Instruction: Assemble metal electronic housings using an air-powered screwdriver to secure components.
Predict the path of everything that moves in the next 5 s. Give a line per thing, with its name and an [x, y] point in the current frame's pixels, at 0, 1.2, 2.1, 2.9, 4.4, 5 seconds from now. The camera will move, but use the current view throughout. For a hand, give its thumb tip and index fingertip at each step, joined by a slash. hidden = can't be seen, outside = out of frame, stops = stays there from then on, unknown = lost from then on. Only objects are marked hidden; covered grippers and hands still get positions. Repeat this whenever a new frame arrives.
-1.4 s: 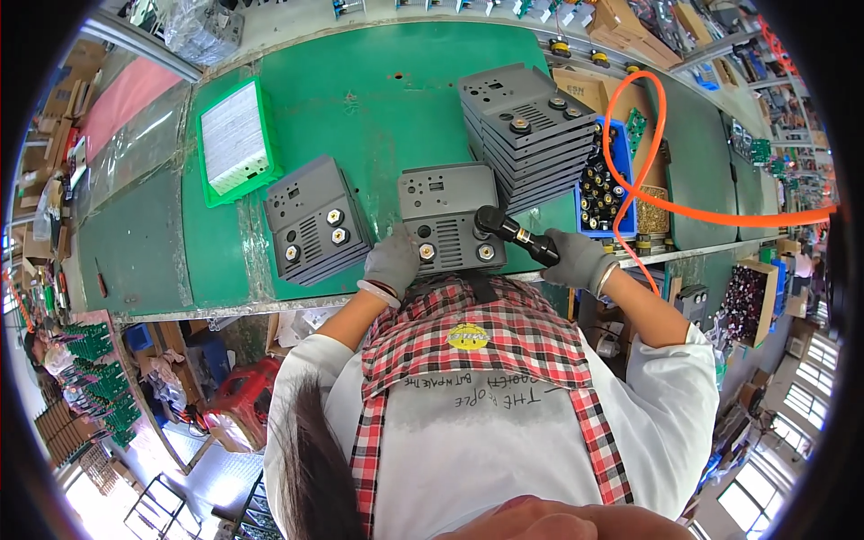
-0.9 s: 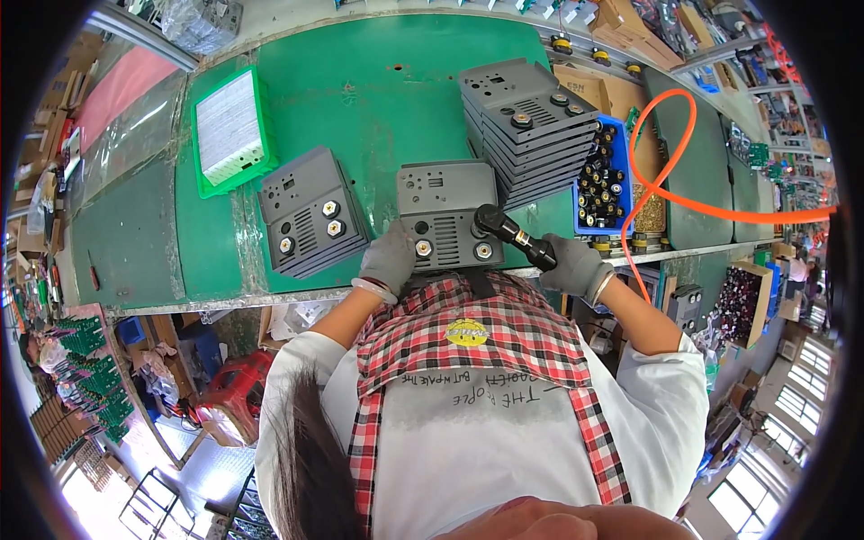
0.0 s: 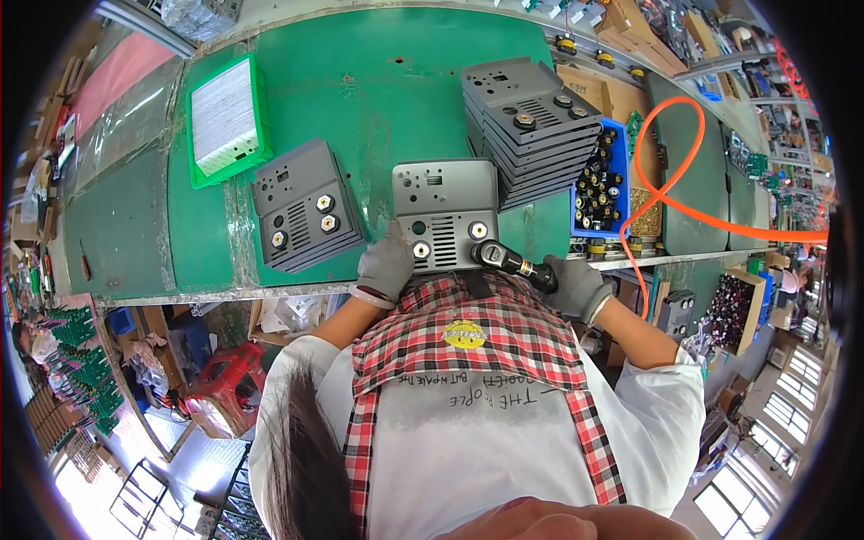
black pneumatic angle screwdriver: [524, 269] [469, 240] [517, 226] [529, 227] [517, 257] [516, 270]
gray metal housing panel: [445, 216] [447, 203] [304, 195] [295, 202] [270, 191] [270, 191]
left hand: [405, 239]/[390, 219] [411, 233]/[401, 225] [265, 229]/[264, 225] [336, 240]/[336, 207] [399, 227]/[388, 226] [405, 237]/[392, 232]
right hand: [548, 297]/[548, 265] [503, 271]/[499, 242] [533, 272]/[536, 239] [542, 270]/[545, 234] [542, 289]/[540, 256] [539, 287]/[538, 261]

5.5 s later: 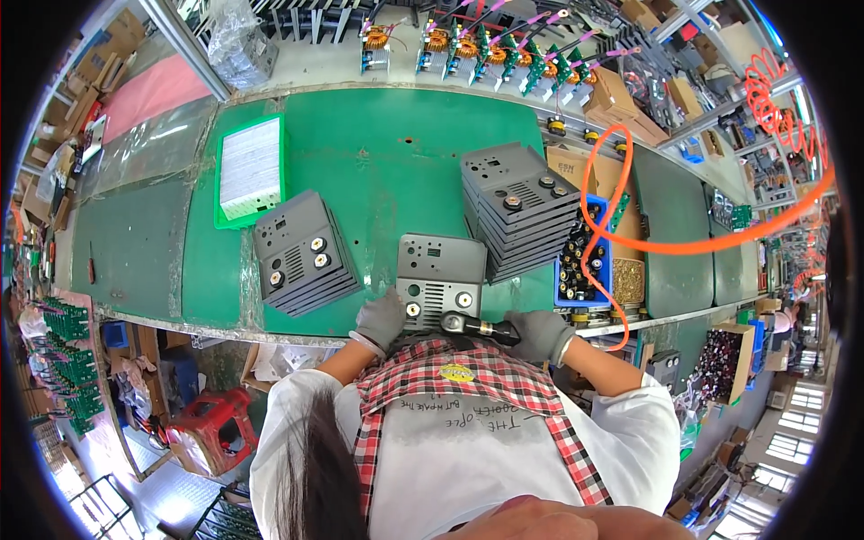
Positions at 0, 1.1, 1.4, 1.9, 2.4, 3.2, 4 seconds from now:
black pneumatic angle screwdriver: [487, 328] [454, 314] [500, 309] [500, 305] [496, 300] [493, 315] [498, 317]
gray metal housing panel: [440, 283] [446, 274] [339, 213] [301, 235] stops
left hand: [401, 300]/[390, 296] [402, 304]/[397, 277] [297, 252]/[289, 242] [263, 267]/[260, 264] [407, 283]/[396, 280] [402, 297]/[394, 287] [399, 289]/[389, 281]
right hand: [514, 348]/[506, 322] [485, 333]/[476, 311] [509, 342]/[506, 307] [510, 343]/[513, 312] [511, 333]/[516, 309] [499, 341]/[514, 328] [519, 339]/[517, 320]

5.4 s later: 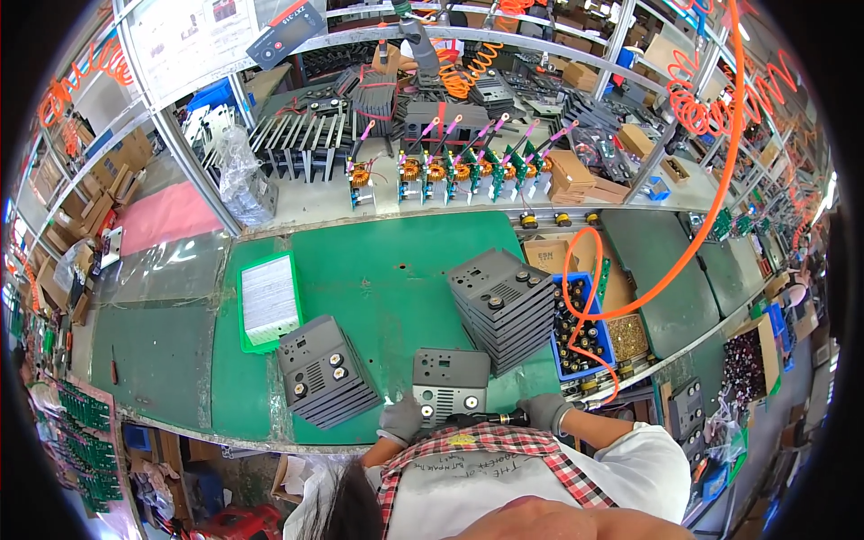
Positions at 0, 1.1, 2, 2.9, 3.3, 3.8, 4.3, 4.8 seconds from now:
black pneumatic angle screwdriver: [502, 418] [460, 405] [509, 370] [496, 394] [499, 405] [497, 403] [502, 408] [492, 387]
gray metal housing panel: [450, 386] [448, 378] [341, 315] [310, 356] stops
gray metal housing panel: hidden hidden [434, 382] [437, 377] [445, 385] [446, 384] [443, 382] [425, 367]
left hand: [416, 401]/[406, 399] [416, 404]/[409, 400] [311, 357]/[302, 344] [415, 385]/[407, 379] [416, 401]/[406, 397] [419, 406]/[409, 402] [415, 400]/[405, 396] [412, 385]/[411, 372]
right hand: [523, 427]/[524, 413] [481, 417]/[482, 402] [517, 402]/[514, 375] [513, 417]/[518, 394] [511, 425]/[521, 409] [504, 422]/[519, 409] [511, 431]/[521, 411] [503, 413]/[508, 392]

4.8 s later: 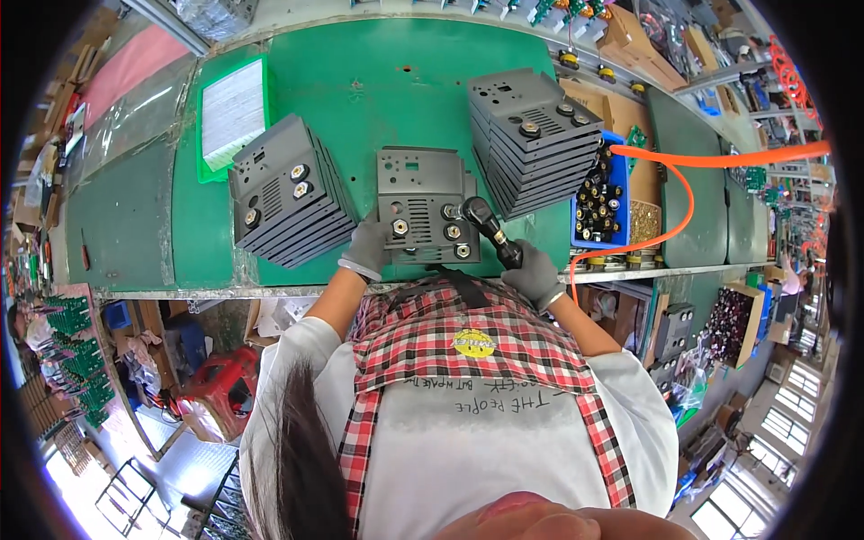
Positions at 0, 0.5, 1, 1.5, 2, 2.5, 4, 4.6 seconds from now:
black pneumatic angle screwdriver: [497, 236] [485, 227] [496, 239] [495, 236] [479, 246] [481, 241] [522, 255] [486, 232]
gray metal housing panel: [421, 198] [418, 204] [420, 197] [417, 194] [431, 171] [431, 150] [268, 183] [268, 183]
gray metal housing panel: [452, 248] [452, 248] [452, 248] [452, 248] [452, 248] [452, 248] [450, 224] [428, 202]
left hand: [401, 218]/[401, 201] [390, 215]/[398, 226] [395, 214]/[403, 223] [393, 212]/[402, 219] [405, 188]/[413, 200] [390, 173]/[399, 177] [424, 246]/[412, 248] [405, 216]/[404, 215]
right hand: [505, 272]/[514, 246] [495, 265]/[503, 249] [503, 274]/[511, 255] [498, 272]/[508, 256] [492, 281]/[496, 241] [486, 283]/[488, 242] [527, 291]/[534, 267] [494, 268]/[503, 242]

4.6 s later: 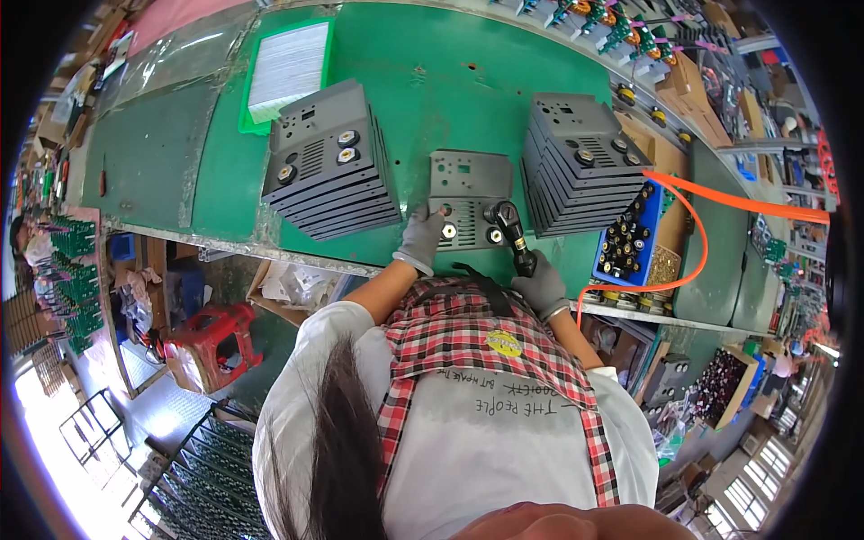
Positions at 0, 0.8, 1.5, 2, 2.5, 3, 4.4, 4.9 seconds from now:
black pneumatic angle screwdriver: [518, 243] [527, 244] [533, 256] [527, 251] [495, 244] [496, 246] [500, 195] [431, 155]
gray metal housing panel: [470, 200] [477, 199] [476, 198] [467, 193] [471, 188] [479, 187] [338, 117] [332, 126]
left hand: [444, 208]/[443, 207] [444, 204]/[451, 213] [445, 202]/[452, 213] [437, 199]/[446, 210] [440, 196]/[450, 205] [446, 193]/[455, 204] [299, 148]/[301, 140] [290, 149]/[302, 156]
right hand: [518, 279]/[532, 256] [523, 278]/[534, 260] [526, 289]/[537, 270] [521, 283]/[531, 267] [507, 280]/[515, 254] [503, 270]/[510, 253] [496, 249]/[503, 218] [442, 209]/[451, 159]

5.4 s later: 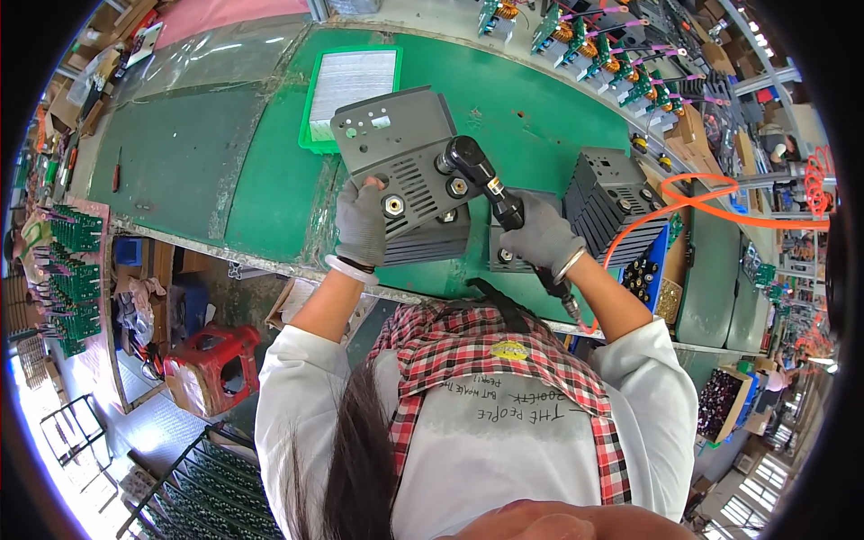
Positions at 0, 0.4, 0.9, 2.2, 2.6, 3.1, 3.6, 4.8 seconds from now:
black pneumatic angle screwdriver: [497, 192] [511, 201] [590, 244] [636, 314] [657, 304] [652, 305] [653, 308] [691, 240]
gray metal housing panel: [402, 159] [417, 169] [407, 199] [418, 202] [418, 202] hidden hidden hidden
gray metal housing panel: [514, 232] [514, 232] [514, 232] [524, 231] [535, 221] [392, 186] [391, 191] [446, 188]
left hand: [370, 182]/[381, 184] [376, 177]/[385, 179] [359, 189]/[355, 185] [495, 252]/[476, 244] [480, 216]/[467, 204] [329, 179]/[320, 176] [328, 196]/[323, 188] [598, 188]/[596, 187]
right hand: [510, 237]/[514, 197] [514, 245]/[518, 219] [576, 285]/[582, 260] [631, 341]/[632, 323] [649, 332]/[649, 315] [642, 334]/[645, 320] [640, 336]/[643, 323] [689, 269]/[690, 251]

